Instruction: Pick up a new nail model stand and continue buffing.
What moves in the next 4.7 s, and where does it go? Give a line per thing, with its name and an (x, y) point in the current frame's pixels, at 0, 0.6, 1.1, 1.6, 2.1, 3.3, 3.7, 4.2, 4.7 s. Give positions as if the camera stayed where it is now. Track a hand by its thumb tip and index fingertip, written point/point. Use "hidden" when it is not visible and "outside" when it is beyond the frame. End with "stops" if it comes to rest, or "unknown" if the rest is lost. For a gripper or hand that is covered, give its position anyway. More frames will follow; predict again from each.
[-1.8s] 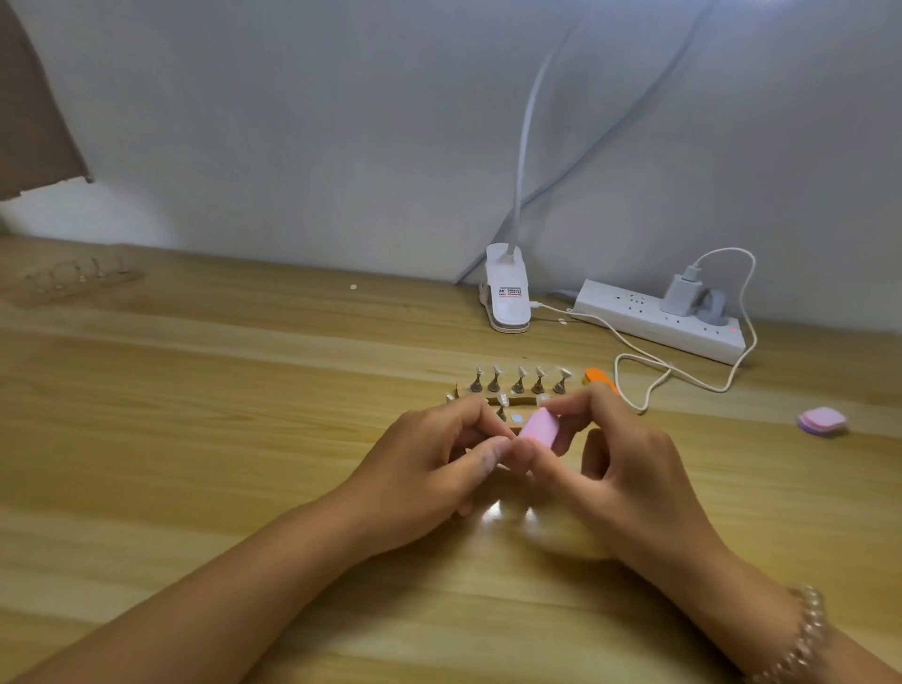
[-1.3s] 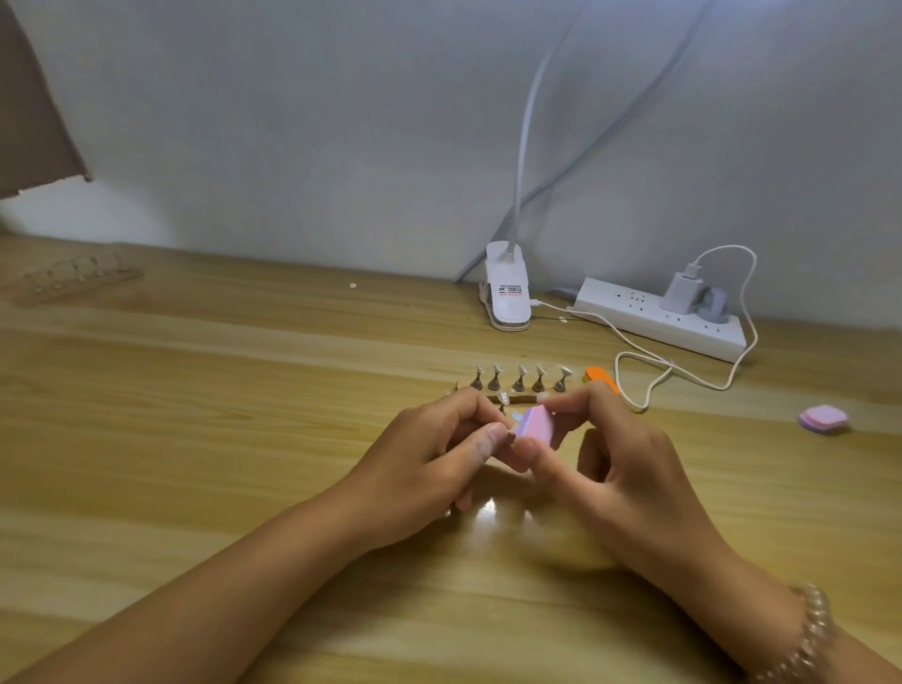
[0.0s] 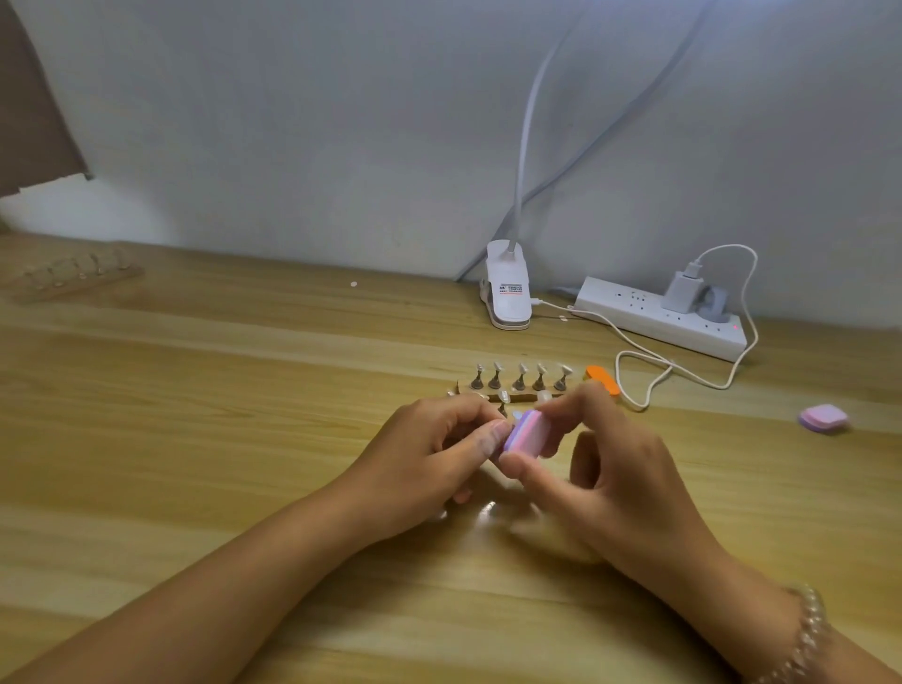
pink and purple nail buffer block: (527, 434) (540, 418) (533, 432) (517, 453) (522, 440) (608, 391) (588, 458) (583, 462) (600, 444)
small metal stand with nail tip: hidden (516, 432) hidden hidden hidden (519, 426) (516, 427) (527, 430) (552, 409)
small metal stand with nail tip: (503, 403) (503, 403) (503, 403) (503, 403) (503, 403) (503, 403) (503, 403) (503, 403) (512, 420)
wooden nail stand holder bar: (517, 422) (517, 422) (517, 422) (517, 422) (517, 422) (517, 422) (517, 422) (517, 422) (500, 432)
left hand: (498, 426)/(507, 449) (507, 441)/(516, 446) (507, 450)/(515, 455) (505, 435)/(514, 440) (504, 429)/(509, 437) (509, 437)/(513, 437) (507, 437)/(511, 439) (505, 427)/(489, 404) (477, 439)/(474, 416)
right hand: (501, 467)/(539, 425) (518, 437)/(542, 416) (516, 453)/(537, 427) (495, 482)/(529, 437) (501, 466)/(529, 434) (624, 377)/(591, 389) (568, 402)/(569, 433) (519, 439)/(540, 430) (548, 423)/(558, 409)

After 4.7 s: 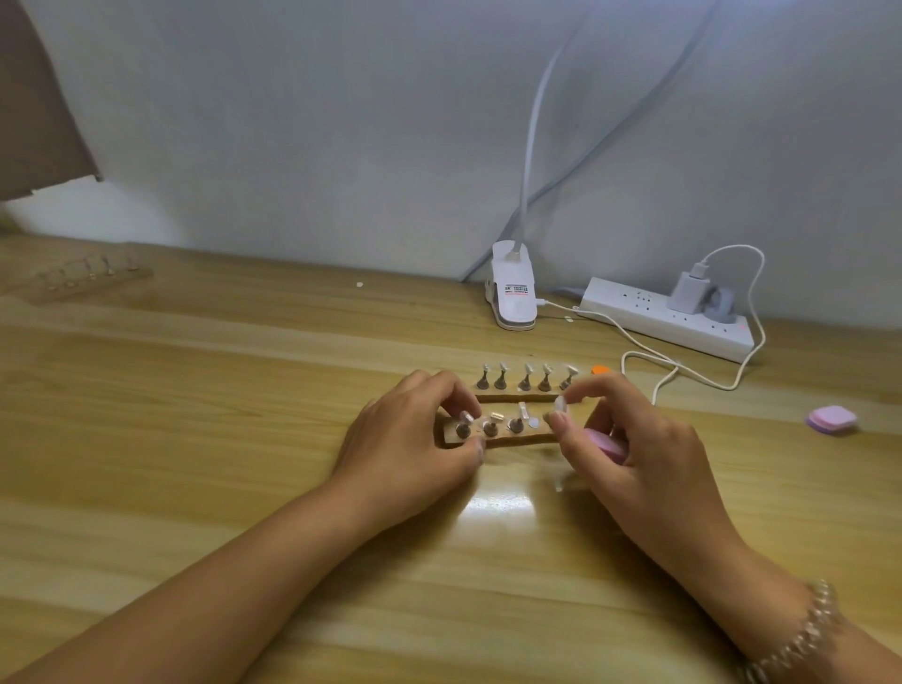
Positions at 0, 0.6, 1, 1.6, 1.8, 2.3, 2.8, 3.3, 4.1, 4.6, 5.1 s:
pink and purple nail buffer block: (606, 444) (583, 462) (583, 464) (588, 436) (558, 421) (524, 421) (528, 449) (543, 427) (535, 424) stops
small metal stand with nail tip: (558, 409) (549, 432) (537, 402) stops
small metal stand with nail tip: (519, 420) (528, 432) (531, 432) (530, 444) (531, 445) (527, 442) (524, 439) (521, 436) hidden hidden hidden
left hand: (483, 439)/(480, 416) (497, 455)/(494, 428) (489, 420)/(475, 380) (530, 462)/(531, 462) (527, 457)/(537, 463) (504, 418)/(523, 434) (513, 440)/(523, 450) (514, 434)/(530, 447) (506, 427)/(519, 448) (515, 429)/(530, 454) (513, 421)/(525, 455)
right hand: (554, 423)/(564, 410) (533, 446)/(524, 412) (532, 441)/(530, 416) (569, 436)/(580, 416) (544, 432)/(524, 408) (528, 447)/(517, 379) (513, 472)/(547, 444) (528, 451)/(550, 429) (509, 453)/(543, 426) (519, 449)/(551, 424) (516, 450)/(551, 422)

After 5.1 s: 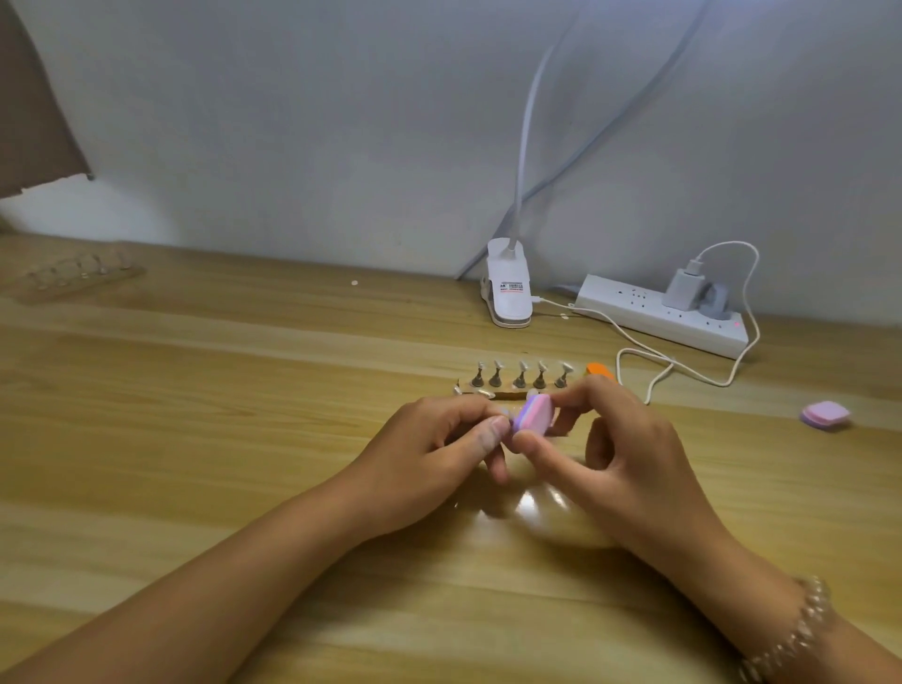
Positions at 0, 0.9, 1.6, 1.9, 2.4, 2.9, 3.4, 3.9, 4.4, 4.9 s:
pink and purple nail buffer block: (533, 417) (515, 435) (538, 417) (536, 426) (541, 416) (538, 415) (542, 411) (536, 418) (526, 424) (518, 436)
left hand: (507, 419)/(519, 453) (500, 431)/(523, 445) (514, 441)/(532, 446) (516, 448)/(529, 452) (507, 433)/(526, 441) (504, 427)/(531, 441) (508, 419)/(532, 448) (501, 422)/(524, 447) (505, 432)/(514, 445) (507, 436)/(517, 443)
right hand: (510, 448)/(545, 419) (503, 466)/(530, 423) (527, 439)/(545, 429) (516, 454)/(543, 429) (522, 439)/(540, 427) (516, 440)/(545, 424) (514, 443)/(556, 418) (510, 447)/(548, 426) (519, 444)/(538, 428) (509, 457)/(527, 427)

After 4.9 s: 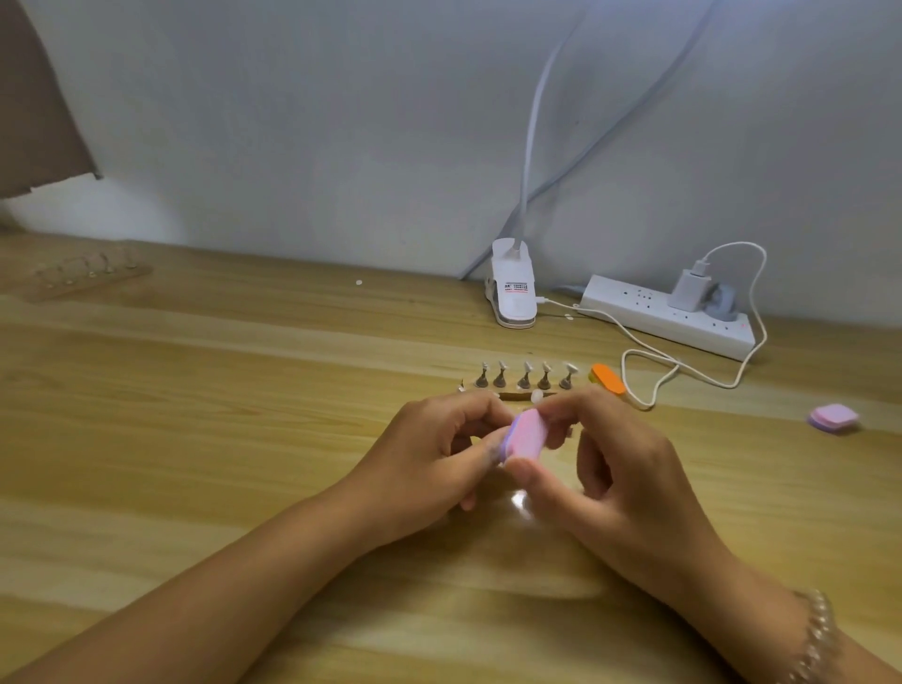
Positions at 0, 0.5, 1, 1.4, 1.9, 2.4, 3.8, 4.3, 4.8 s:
pink and purple nail buffer block: (523, 437) (520, 443) (537, 421) (544, 408) (543, 410) (548, 417) (526, 438) (529, 431) (536, 423)
left hand: (511, 436)/(521, 443) (518, 446)/(527, 448) (512, 426)/(527, 429) (510, 420)/(525, 434) (510, 419)/(521, 434) (507, 418)/(521, 434) (506, 431)/(524, 440) stops
right hand: (514, 458)/(531, 428) (508, 464)/(523, 427) (528, 439)/(537, 416) (535, 432)/(547, 412) (528, 442)/(547, 413) (543, 421)/(545, 390) (517, 465)/(529, 420) (518, 459)/(534, 417) (518, 449)/(536, 413)

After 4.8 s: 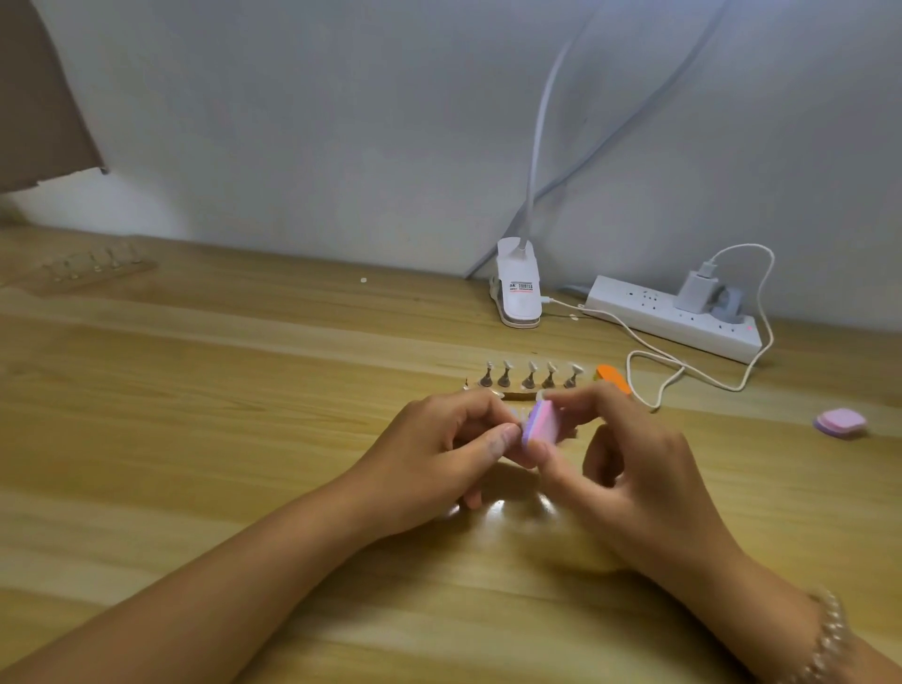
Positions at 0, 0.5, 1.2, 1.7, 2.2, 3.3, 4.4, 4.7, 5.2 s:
right hand: (524, 449)/(542, 413) (534, 442)/(533, 407) (530, 434)/(548, 402) (521, 453)/(540, 412) (518, 455)/(533, 416) (527, 441)/(548, 415) (524, 443)/(553, 407) (531, 436)/(560, 404) (524, 452)/(541, 410)

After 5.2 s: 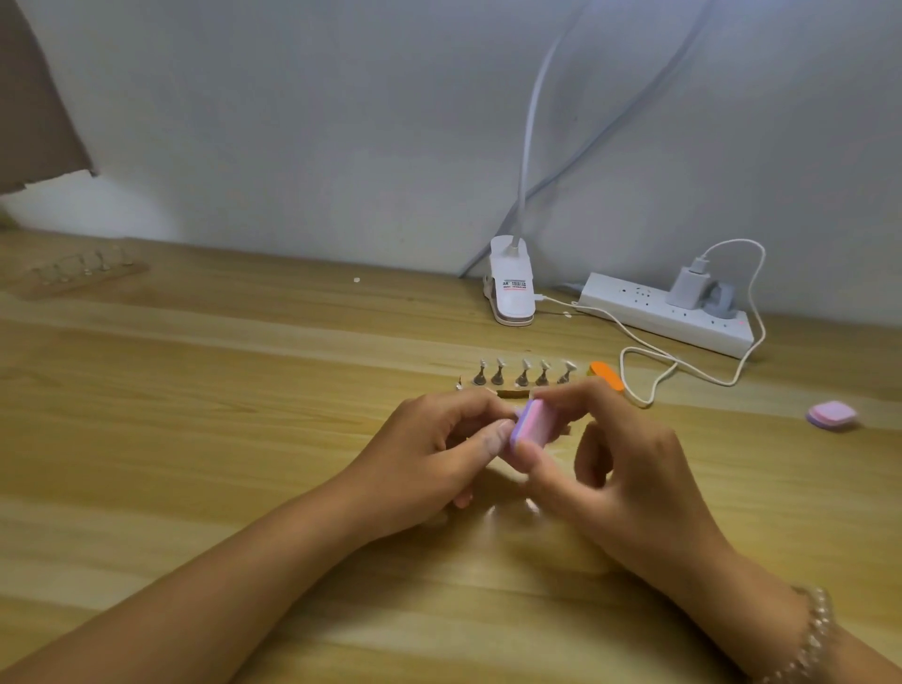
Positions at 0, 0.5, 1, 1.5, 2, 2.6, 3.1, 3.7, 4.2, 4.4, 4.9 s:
left hand: (508, 426)/(527, 436) (506, 429)/(526, 438) (504, 430)/(535, 435) (500, 425)/(518, 441) stops
right hand: (516, 449)/(533, 407) (520, 453)/(523, 406) (510, 461)/(526, 414) (513, 457)/(526, 413) (512, 443)/(530, 408) (519, 446)/(521, 405) (526, 441)/(534, 396) (519, 444)/(520, 398) (523, 429)/(528, 387) (516, 449)/(516, 397) (516, 448)/(514, 399)

